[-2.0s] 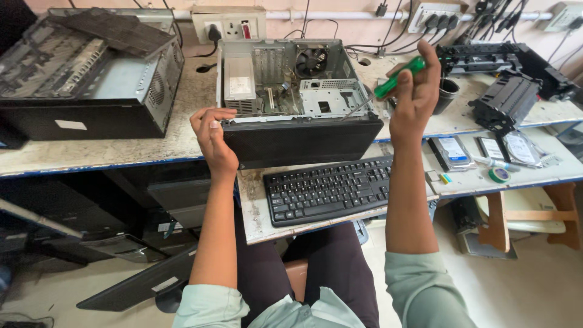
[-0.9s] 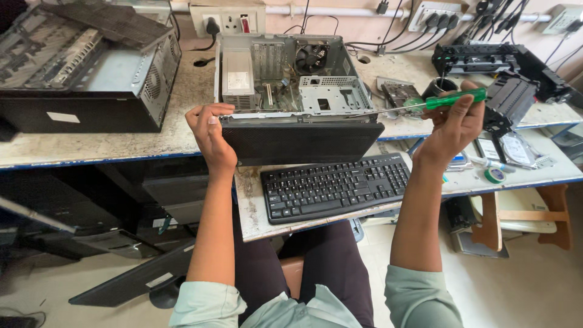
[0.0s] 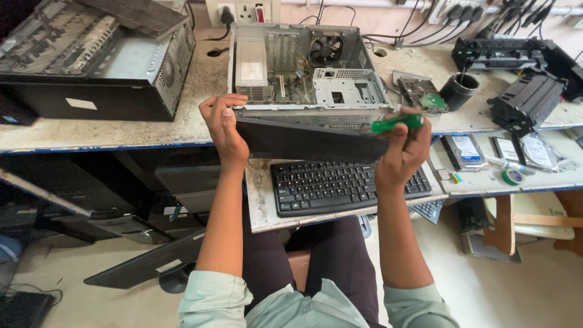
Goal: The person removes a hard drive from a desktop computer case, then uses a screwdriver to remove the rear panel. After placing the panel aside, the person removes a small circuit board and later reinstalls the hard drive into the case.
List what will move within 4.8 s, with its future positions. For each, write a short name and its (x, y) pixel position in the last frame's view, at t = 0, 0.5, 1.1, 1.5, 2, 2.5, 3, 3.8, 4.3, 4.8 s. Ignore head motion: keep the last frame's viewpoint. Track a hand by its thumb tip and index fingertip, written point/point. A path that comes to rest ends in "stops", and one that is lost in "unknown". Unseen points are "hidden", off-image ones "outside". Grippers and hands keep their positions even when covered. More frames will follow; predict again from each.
green-handled screwdriver: (379, 127) (386, 111) (372, 90) (274, 102) (267, 119) (268, 191) (277, 212) (423, 135) (395, 110) (402, 120)
black plastic case panel: (310, 142) (314, 138) (309, 137) (320, 139) (320, 143) (319, 168) (313, 181) (311, 181) (307, 188) (309, 188)
left hand: (228, 109)/(244, 106) (228, 110)/(245, 106) (232, 111)/(249, 106) (228, 113)/(245, 106) (226, 123)/(240, 100) (229, 174)/(240, 142) (232, 207)/(244, 184) (234, 203)/(247, 183) (228, 191)/(240, 185) (229, 185)/(241, 182)
right hand: (400, 124)/(403, 111) (412, 99)/(412, 87) (418, 81)/(416, 64) (282, 94)/(283, 77) (262, 122)/(277, 101) (268, 197)/(268, 189) (275, 220)/(281, 213) (422, 140)/(428, 149) (392, 123)/(398, 113) (396, 138)/(410, 133)

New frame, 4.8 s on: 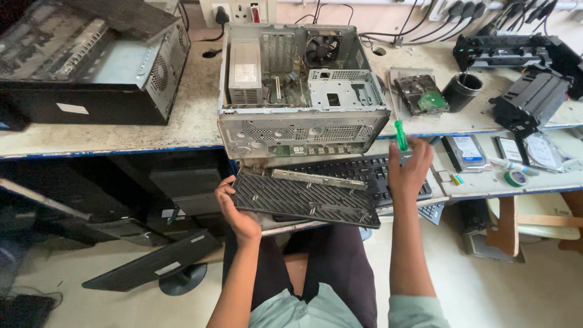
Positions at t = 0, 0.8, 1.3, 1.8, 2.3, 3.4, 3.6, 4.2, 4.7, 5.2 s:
green-handled screwdriver: (399, 128) (384, 183) (384, 183) (384, 183) (384, 183) (384, 189) (365, 191) (333, 186) (384, 160) (373, 157)
black plastic case panel: (303, 198) (301, 204) (325, 209) (436, 133) (419, 104) (425, 102) stops
left hand: (221, 195)/(233, 192) (223, 199)/(234, 196) (221, 218)/(237, 190) (238, 192)/(255, 190) (242, 189)/(256, 189) (249, 188)/(260, 190) (252, 185)/(262, 188) (259, 184)/(265, 182) (249, 177)/(227, 161) (255, 181)/(232, 159)
right hand: (393, 146)/(407, 141) (371, 183)/(376, 178) (392, 194)/(389, 175) (488, 189)/(479, 166) (460, 135)/(478, 139) (396, 193)/(386, 183) (385, 187)/(385, 180) (334, 194)/(338, 177) (371, 155)/(369, 171) (362, 150)/(360, 154)

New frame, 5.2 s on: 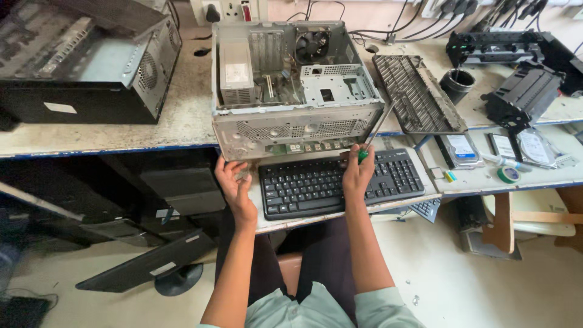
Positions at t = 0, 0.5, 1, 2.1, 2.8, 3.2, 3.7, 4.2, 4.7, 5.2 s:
green-handled screwdriver: (365, 150) (363, 148) (360, 150) (347, 177) (341, 179) (338, 180) (347, 178) (362, 176) (348, 175) (365, 178)
left hand: (248, 177)/(223, 155) (245, 189)/(233, 164) (248, 185)/(233, 160) (242, 167)/(250, 168) (256, 180)/(264, 171) (255, 184)/(263, 170) (247, 175)/(261, 171) (248, 171)/(262, 177) (239, 166)/(244, 166) (261, 176)/(259, 179)
right hand: (355, 144)/(353, 148) (353, 146)/(355, 144) (350, 145)/(354, 144) (343, 181)/(343, 173) (336, 182)/(337, 173) (334, 182)/(337, 173) (343, 179)/(347, 169) (357, 180)/(362, 171) (344, 180)/(348, 169) (358, 182)/(368, 174)

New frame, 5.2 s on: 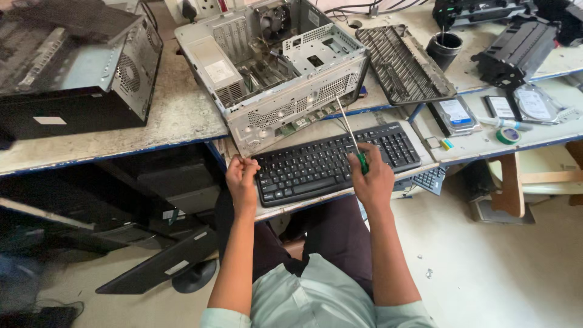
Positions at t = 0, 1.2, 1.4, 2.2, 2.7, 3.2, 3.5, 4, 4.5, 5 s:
green-handled screwdriver: (357, 151) (328, 149) (327, 147) (328, 144) (327, 144) (327, 141) (330, 141) (324, 149) (335, 163) (349, 145)
left hand: (254, 162)/(253, 165) (264, 164)/(262, 173) (264, 165)/(262, 173) (265, 164)/(264, 174) (267, 166)/(266, 174) (267, 165)/(267, 173) (268, 165)/(266, 173) (266, 165)/(267, 172) (270, 168)/(268, 160) (278, 148)/(284, 139)
right hand: (351, 156)/(360, 147) (329, 151)/(333, 146) (322, 151)/(332, 141) (321, 150)/(339, 132) (320, 149)/(331, 138) (324, 144)/(332, 137) (322, 144)/(337, 129) (322, 156)/(330, 140) (331, 171)/(340, 157) (338, 148)/(340, 162)

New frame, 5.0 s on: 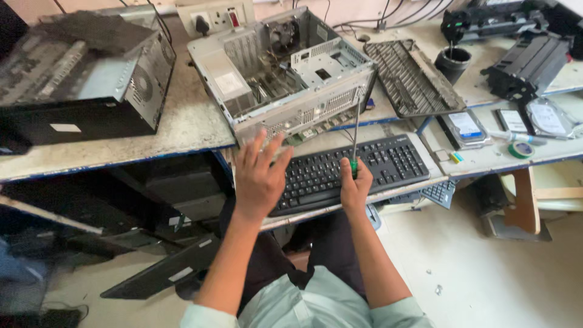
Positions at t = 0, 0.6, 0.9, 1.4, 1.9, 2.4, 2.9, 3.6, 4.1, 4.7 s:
green-handled screwdriver: (354, 159) (346, 158) (346, 160) (346, 160) (344, 159) (341, 159) (343, 160) (342, 160) (352, 156) (311, 193)
left hand: (283, 160)/(289, 151) (280, 116)/(290, 103) (279, 112)/(284, 104) (284, 108)/(286, 99) (279, 111)/(289, 89) (279, 109)/(297, 90) (278, 111)/(300, 88) (282, 112)/(294, 97) (295, 142)/(295, 139) (271, 171)/(269, 173)
right hand: (343, 161)/(345, 175) (337, 161)/(341, 175) (336, 162)/(342, 176) (336, 161)/(339, 174) (334, 162)/(340, 176) (333, 163)/(337, 176) (333, 162)/(338, 176) (332, 161)/(339, 176) (343, 158)/(339, 170) (309, 199)/(311, 187)

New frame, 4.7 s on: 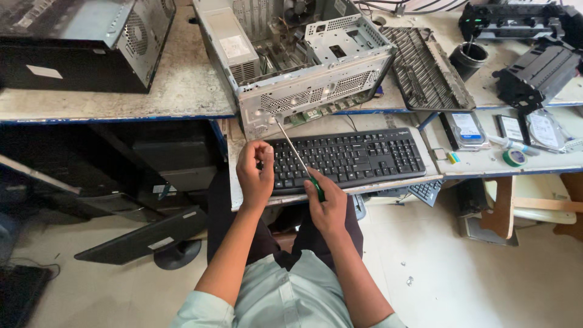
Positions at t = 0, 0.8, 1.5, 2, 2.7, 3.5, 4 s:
left hand: (270, 148)/(267, 150) (291, 155)/(282, 143) (266, 148)/(237, 131) (269, 143)/(238, 129) (255, 134)/(230, 121) (278, 72)/(270, 75) (275, 74)/(272, 71)
right hand: (307, 181)/(310, 169) (305, 180)/(297, 174) (304, 177)/(312, 166) (304, 179)/(310, 170) (312, 170)/(316, 167) (310, 176)/(316, 167) (307, 177)/(317, 165)

